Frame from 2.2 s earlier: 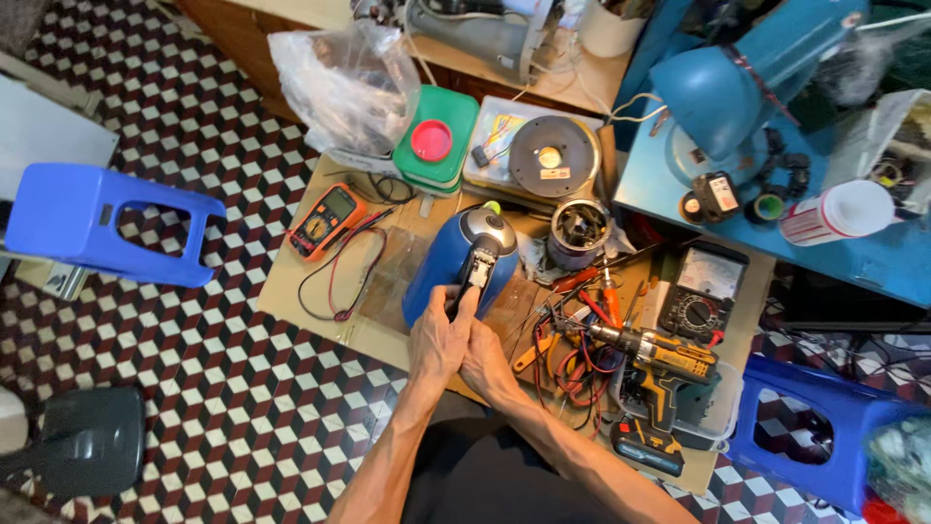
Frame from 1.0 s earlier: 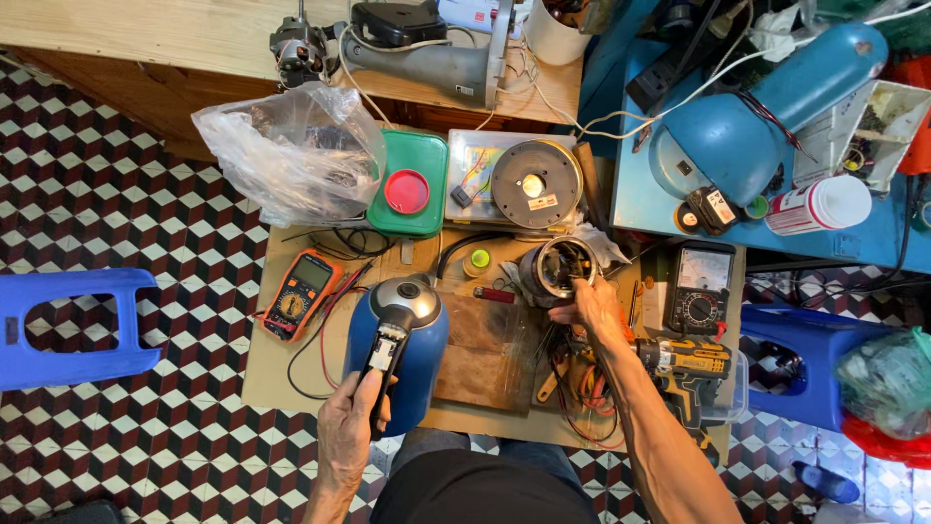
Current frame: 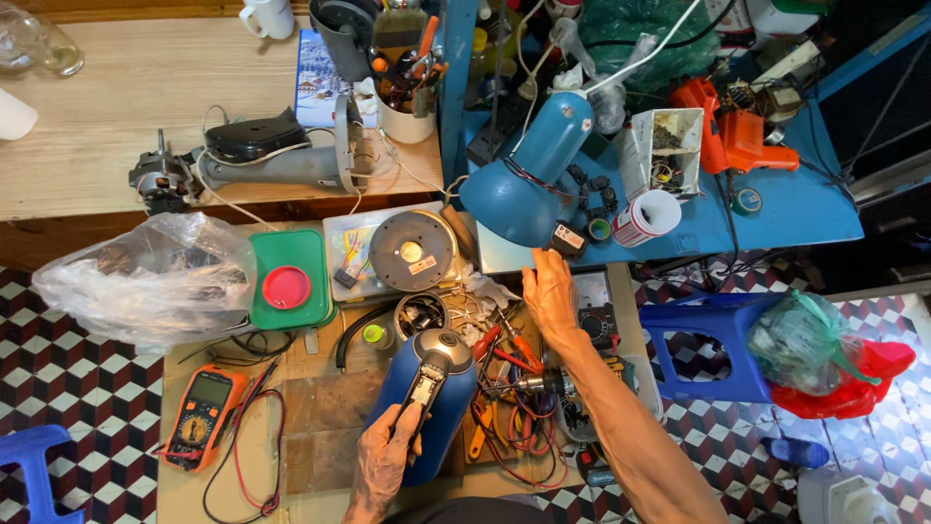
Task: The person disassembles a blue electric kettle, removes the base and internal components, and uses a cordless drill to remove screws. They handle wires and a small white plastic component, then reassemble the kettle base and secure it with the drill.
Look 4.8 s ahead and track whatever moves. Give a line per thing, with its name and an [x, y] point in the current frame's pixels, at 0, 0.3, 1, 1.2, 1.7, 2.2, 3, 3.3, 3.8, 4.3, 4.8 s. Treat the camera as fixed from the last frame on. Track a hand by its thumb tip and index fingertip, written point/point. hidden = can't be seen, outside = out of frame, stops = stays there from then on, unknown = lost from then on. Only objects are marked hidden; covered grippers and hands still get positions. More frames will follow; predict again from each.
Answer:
blue electric kettle: [426, 399] [430, 396] [426, 394] [427, 387] [418, 386] [424, 372] [442, 375] [436, 380] [441, 379] [443, 378] [441, 365]
teal desk lamp: [527, 178] [527, 178] [532, 183] [527, 179] [513, 180] [506, 215] [486, 243] stops
black part with white A4 label: [567, 240] [590, 234] [600, 225] stops
small white plastic switch: [425, 390] [427, 389] [427, 388] [427, 381] [426, 376] [436, 361] [455, 380] [462, 387] [476, 388] [475, 383] [476, 350]
left hand: [413, 406]/[426, 423] [416, 404]/[428, 423] [417, 402]/[429, 419] [416, 397]/[425, 418] [415, 391]/[419, 416] [424, 377]/[429, 399] [446, 393]/[448, 402] [456, 401]/[455, 409] [466, 404]/[463, 407] [461, 404]/[463, 405] [453, 372]/[467, 370]
right hand: [524, 267]/[531, 240] [546, 260]/[563, 236] [536, 163]/[566, 131] [533, 155]/[549, 130] [545, 167]/[550, 158] [508, 186]/[510, 172] [467, 366]/[472, 328] [473, 375]/[476, 327] [480, 376]/[484, 330] [480, 372]/[484, 327] [485, 340]/[485, 311]

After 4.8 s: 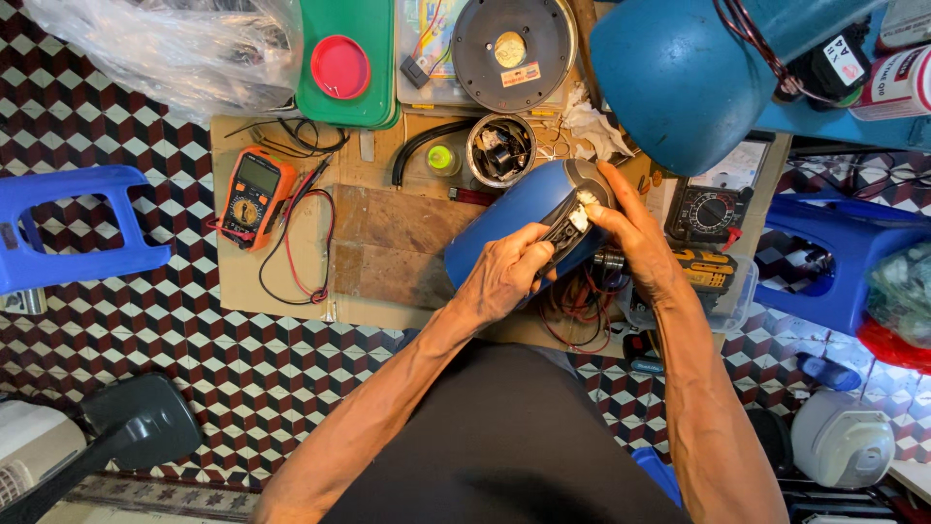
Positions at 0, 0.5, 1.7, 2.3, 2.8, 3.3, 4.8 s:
blue electric kettle: [529, 226] [538, 221] [525, 222] [516, 221] [514, 219] [508, 218] [508, 243]
small white plastic switch: [579, 218] [603, 202] [544, 171] [515, 169] [511, 175] [500, 183] [502, 267]
left hand: [546, 242]/[561, 240] [568, 227]/[581, 226] [526, 182]/[530, 202] [486, 179]/[506, 201] [492, 185]/[503, 210] [482, 194]/[492, 219] [487, 284]/[494, 290]
right hand: [595, 209]/[601, 166] [617, 194]/[615, 159] [567, 167]/[576, 138] [536, 165]/[562, 129] [559, 164]/[565, 133] [553, 181]/[559, 140] [536, 259]/[545, 197]

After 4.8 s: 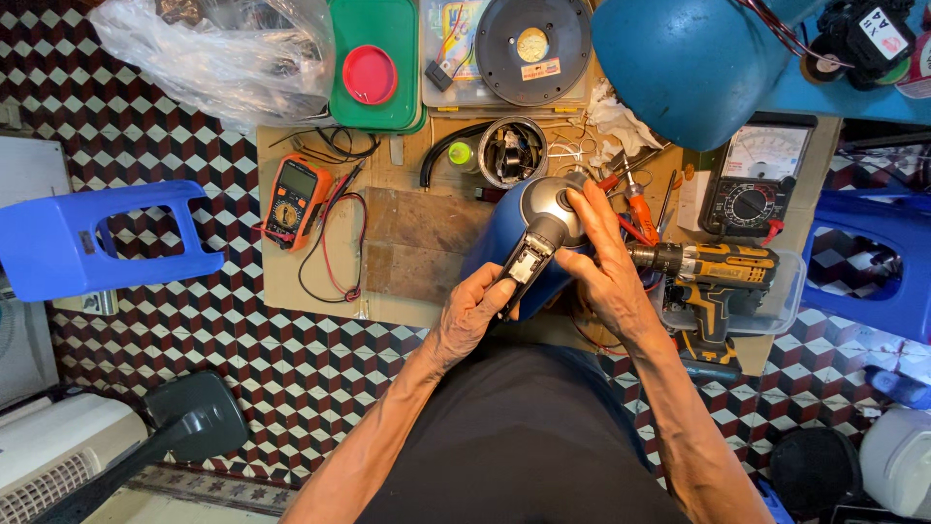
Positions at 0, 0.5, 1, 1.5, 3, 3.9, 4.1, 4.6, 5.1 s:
blue electric kettle: [531, 242] [527, 253] [526, 254] [529, 252] [531, 243] [524, 244] [519, 249] [518, 248] [481, 277]
small white plastic switch: [525, 266] [527, 288] [529, 291] [536, 286] [548, 264] [541, 251] [536, 261] [530, 259] [528, 238]
left hand: [510, 283]/[519, 290] [514, 305]/[523, 310] [520, 311]/[527, 315] [526, 311]/[536, 311] [536, 288]/[547, 288] [530, 288]/[549, 277] [538, 317]/[547, 294] [483, 298]/[490, 276] [489, 264]/[495, 201]
right hand: [560, 257]/[568, 194] [547, 282]/[561, 209] [547, 293]/[559, 209] [537, 305]/[560, 213] [564, 270]/[579, 204] [540, 279]/[561, 216] [539, 291]/[557, 246] [540, 286]/[532, 282] [546, 247]/[534, 258]

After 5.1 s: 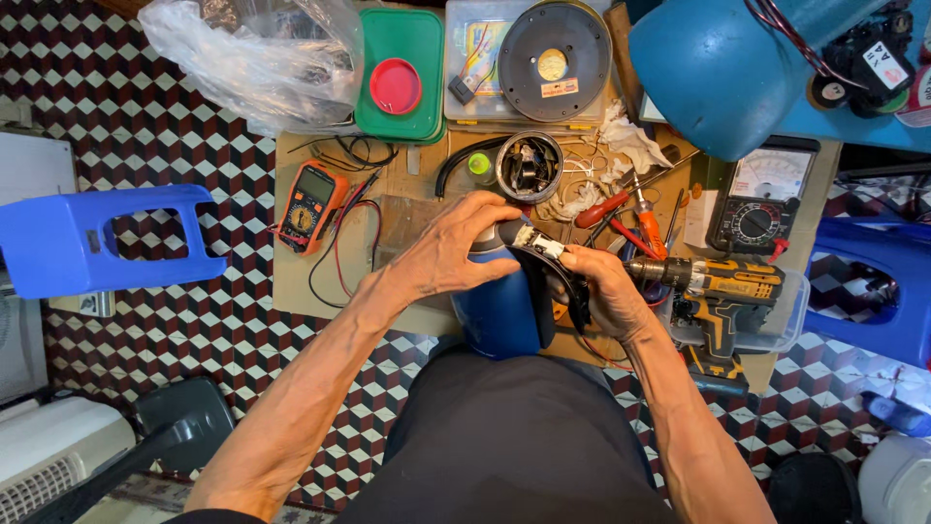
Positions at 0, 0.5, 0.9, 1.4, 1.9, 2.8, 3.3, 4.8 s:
small white plastic switch: [548, 247] [543, 253] [543, 256] [541, 256] [534, 259] [529, 257] [528, 253] [543, 234]
left hand: [511, 271]/[519, 210] [515, 269]/[514, 225] [520, 271]/[520, 229] [518, 270]/[526, 239] [510, 275]/[519, 243] [506, 277]/[515, 242] [514, 265]/[515, 246] [526, 242]/[524, 220]
right hand: [566, 256]/[552, 267] [561, 263]/[549, 261] [562, 265]/[550, 263] [560, 267]/[551, 262] [573, 285]/[569, 275] [562, 271]/[565, 267] [562, 267]/[565, 240] [559, 248]/[563, 224]

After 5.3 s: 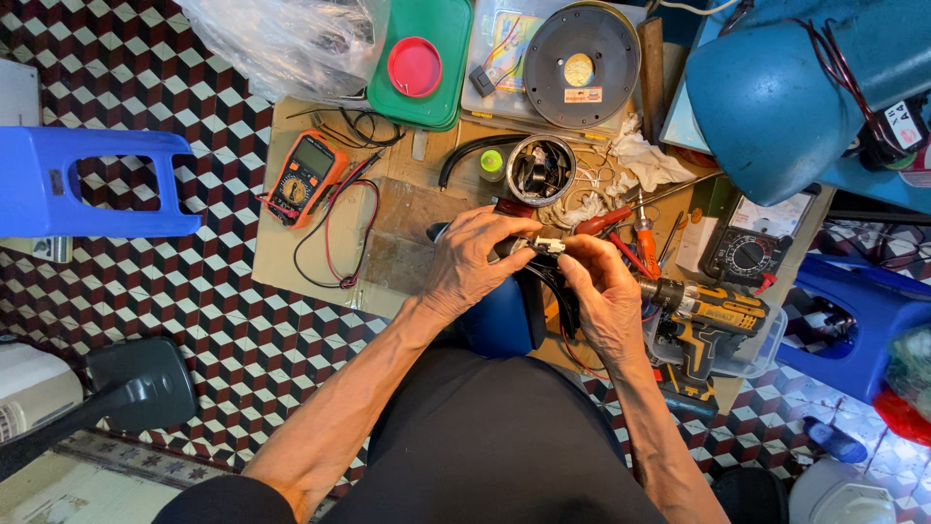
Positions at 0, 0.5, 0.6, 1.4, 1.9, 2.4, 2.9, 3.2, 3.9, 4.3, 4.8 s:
blue electric kettle: [498, 288] [498, 289] [498, 289] [500, 290] [503, 298] [508, 304] [504, 300] [494, 297] [482, 294] [489, 296] [495, 298]
small white plastic switch: [550, 246] [550, 245] [550, 246] [553, 255] [563, 283] [532, 273] [515, 291] [495, 315] [475, 310] [490, 310] [496, 312]
left hand: [533, 254]/[533, 224] [532, 254]/[532, 221] [532, 254]/[532, 220] [508, 257]/[520, 237] [517, 298]/[533, 254] [487, 299]/[508, 257] [479, 292]/[497, 254] [468, 281]/[481, 263] [446, 273]/[462, 257] [460, 277]/[474, 260] [466, 281]/[480, 262]
right hand: [563, 265]/[568, 243] [563, 263]/[566, 246] [564, 265]/[572, 243] [568, 275]/[577, 257] [575, 303]/[586, 283] [545, 297]/[556, 275] [531, 312]/[542, 288] [519, 331]/[518, 312] [503, 326]/[497, 307] [510, 325]/[512, 307] [516, 327]/[520, 308]

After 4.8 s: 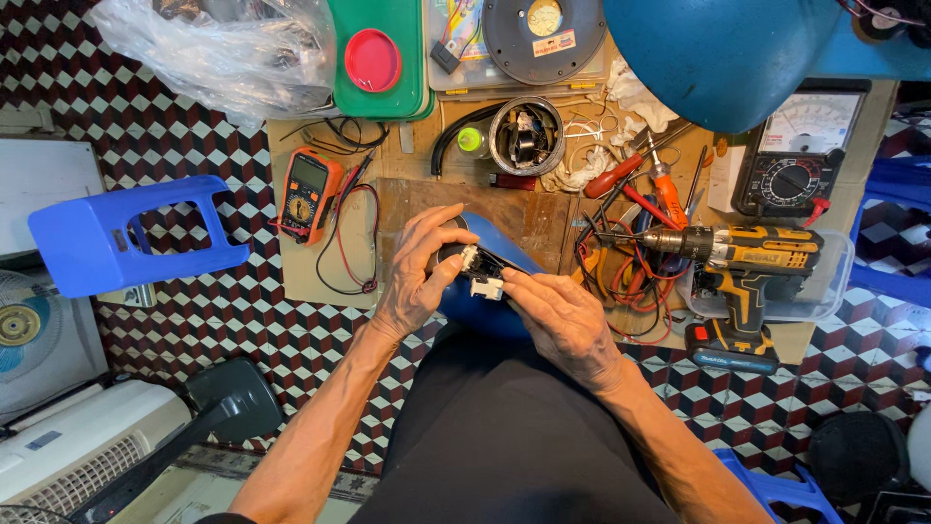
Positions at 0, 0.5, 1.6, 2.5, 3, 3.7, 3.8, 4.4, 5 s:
blue electric kettle: [487, 274] [496, 275] [511, 277] [512, 272] [508, 273] [492, 277] [490, 276] [475, 274] [448, 277]
small white plastic switch: [487, 288] [520, 257] [570, 254] [588, 257] [578, 258] [514, 252] hidden hidden hidden
left hand: [456, 261]/[469, 239] [492, 253]/[499, 228] [541, 247]/[546, 221] [554, 250]/[561, 227] [542, 252]/[549, 221] [508, 259]/[509, 238] [504, 264]/[511, 242] [469, 252]/[475, 233] [431, 266]/[442, 246]
right hand: [515, 300]/[510, 281] [559, 290]/[533, 253] [595, 276]/[591, 251] [612, 283]/[614, 255] [595, 282]/[603, 258] [521, 277]/[536, 238] [516, 280]/[532, 235] [511, 285]/[521, 252] [480, 294]/[479, 269]

